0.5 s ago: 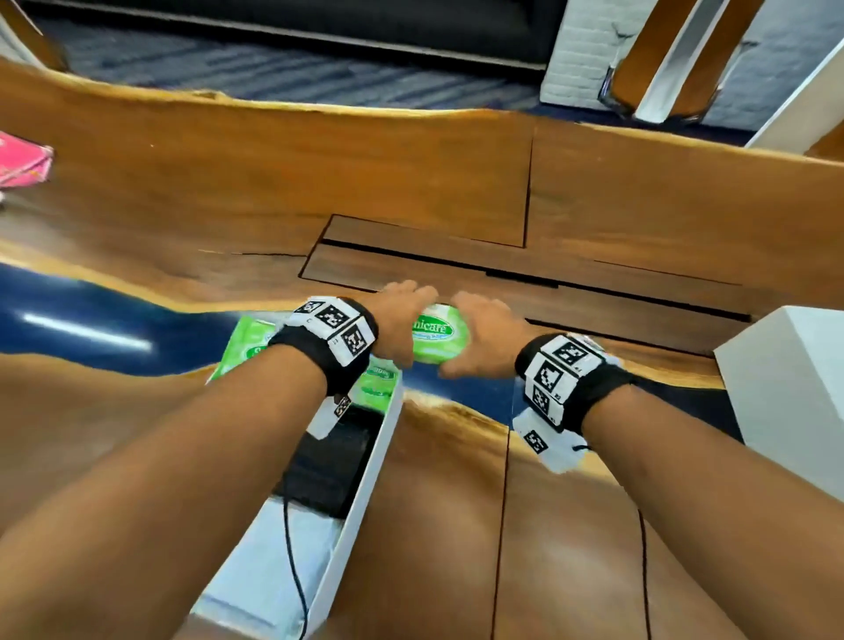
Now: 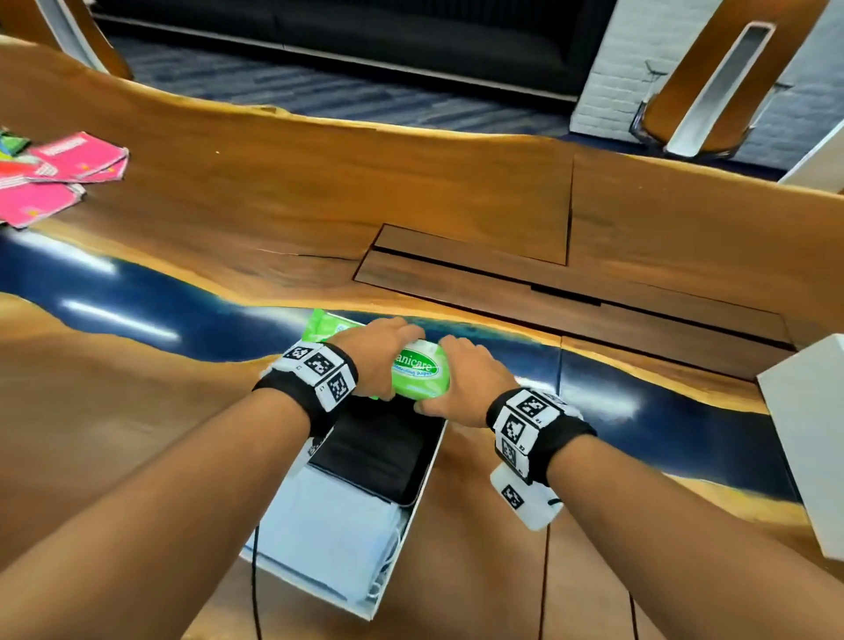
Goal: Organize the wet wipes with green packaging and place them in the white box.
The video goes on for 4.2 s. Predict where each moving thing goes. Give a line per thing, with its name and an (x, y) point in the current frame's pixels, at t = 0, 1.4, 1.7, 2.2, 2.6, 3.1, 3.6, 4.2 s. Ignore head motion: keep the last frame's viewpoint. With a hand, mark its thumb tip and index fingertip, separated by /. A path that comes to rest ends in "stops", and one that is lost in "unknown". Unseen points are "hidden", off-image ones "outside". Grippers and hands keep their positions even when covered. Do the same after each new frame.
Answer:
green Sanicare wet wipes pack: (418, 369) (414, 368) (411, 366) (398, 366) stops
left hand: (387, 395)/(419, 333) (394, 407)/(409, 314) (383, 391)/(394, 308) (394, 391)/(387, 308) (381, 380)/(387, 309) (376, 368)/(388, 309) (371, 390)/(384, 304) (360, 386)/(386, 304)
right hand: (415, 408)/(437, 362) (444, 368)/(450, 369) (462, 366)/(452, 373) (388, 388)/(376, 335) (396, 388)/(383, 355) (398, 387)/(386, 357) (385, 399)/(388, 345) (379, 405)/(393, 330)

